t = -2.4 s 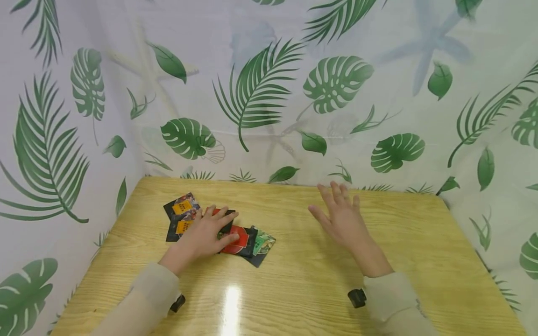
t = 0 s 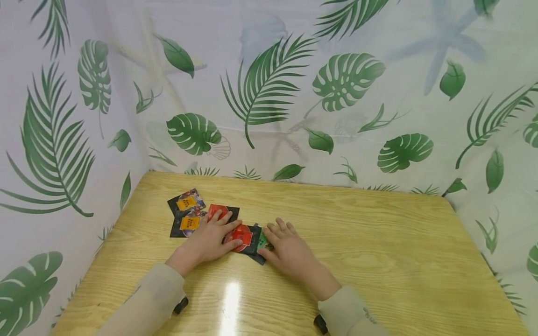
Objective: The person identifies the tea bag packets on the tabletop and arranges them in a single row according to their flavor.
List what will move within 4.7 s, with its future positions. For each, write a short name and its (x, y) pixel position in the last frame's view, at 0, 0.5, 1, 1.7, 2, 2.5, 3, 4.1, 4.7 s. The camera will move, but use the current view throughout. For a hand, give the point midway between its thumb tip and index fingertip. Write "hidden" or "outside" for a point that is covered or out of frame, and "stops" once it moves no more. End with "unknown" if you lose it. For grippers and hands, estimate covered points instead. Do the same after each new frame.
green tea bag packet: (263, 245) (264, 245) (269, 242) (273, 240) (282, 238) (298, 235) (311, 234) (337, 229) (350, 230)
red tea bag packet: (243, 238) (243, 238) (243, 238) (243, 238) (243, 238) (243, 238) (247, 240) (255, 233) (255, 235)
red tea bag packet: (223, 216) (223, 216) (223, 216) (223, 216) (223, 216) (223, 216) (228, 213) (238, 209) (238, 210)
right hand: (270, 233) (269, 238) (278, 236) (284, 234) (293, 232) (309, 228) (320, 227) (343, 225) (356, 226)

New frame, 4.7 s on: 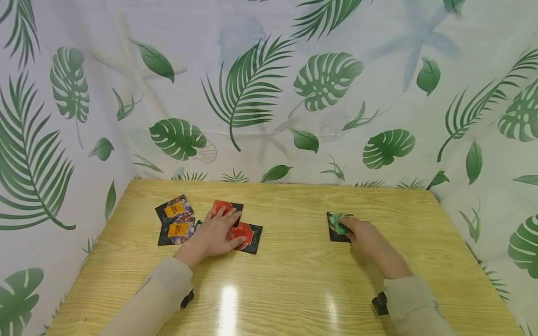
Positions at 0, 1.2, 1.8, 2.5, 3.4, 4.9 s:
green tea bag packet: hidden hidden hidden (207, 239) (206, 240) (216, 255)
left hand: (255, 220) (254, 220) (249, 215) (224, 222) (220, 229) (230, 247)

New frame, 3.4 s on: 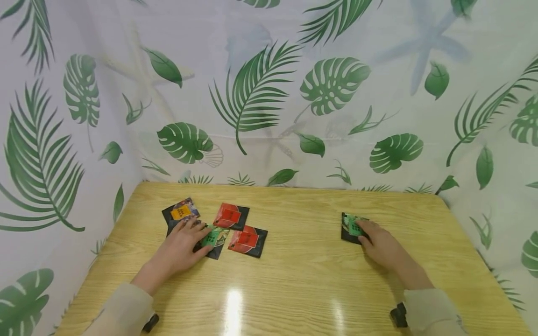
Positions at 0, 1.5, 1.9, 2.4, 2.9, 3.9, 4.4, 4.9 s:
green tea bag packet: (212, 243) (222, 258) (233, 274) (259, 285) (280, 274) (292, 251) (295, 240) (303, 237)
red tea bag packet: (248, 241) (256, 241) (256, 242) (256, 242) (259, 239) (256, 236) stops
left hand: (225, 232) (235, 250) (244, 265) (266, 275) (286, 266) (300, 239) (302, 229) (309, 226)

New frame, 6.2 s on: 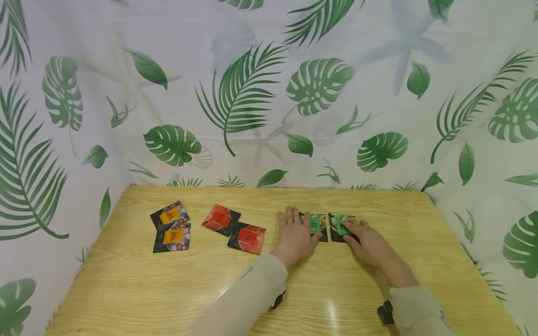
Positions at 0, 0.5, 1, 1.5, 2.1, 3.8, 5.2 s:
left hand: (320, 218) (320, 216) (321, 216) (321, 217) (317, 213) (260, 232) (267, 225)

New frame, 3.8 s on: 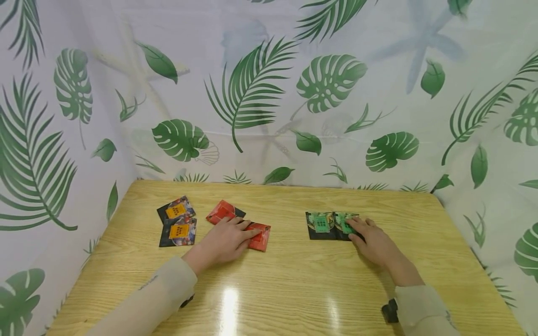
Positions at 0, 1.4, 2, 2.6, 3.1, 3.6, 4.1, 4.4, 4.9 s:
red tea bag packet: (253, 236) (260, 230) (266, 229) (266, 228) (270, 226) (277, 226) (282, 226) (284, 226) (290, 225)
left hand: (265, 230) (273, 223) (277, 221) (277, 222) (282, 217) (289, 217) (294, 220) (297, 220) (301, 218)

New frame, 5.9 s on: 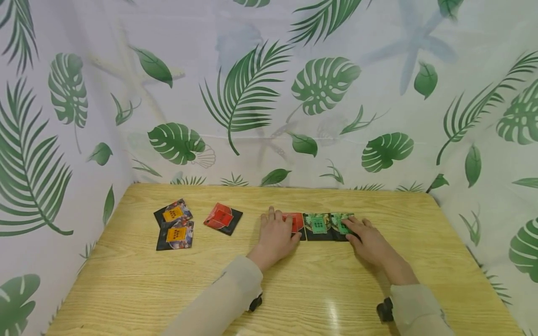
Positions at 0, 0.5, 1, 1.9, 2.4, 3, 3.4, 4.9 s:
red tea bag packet: (223, 218) (223, 218) (223, 218) (223, 219) (223, 219) (225, 219) (226, 219) (234, 223)
left hand: (302, 220) (303, 219) (295, 217) (252, 209) (244, 211) (240, 212) (239, 213) (248, 218)

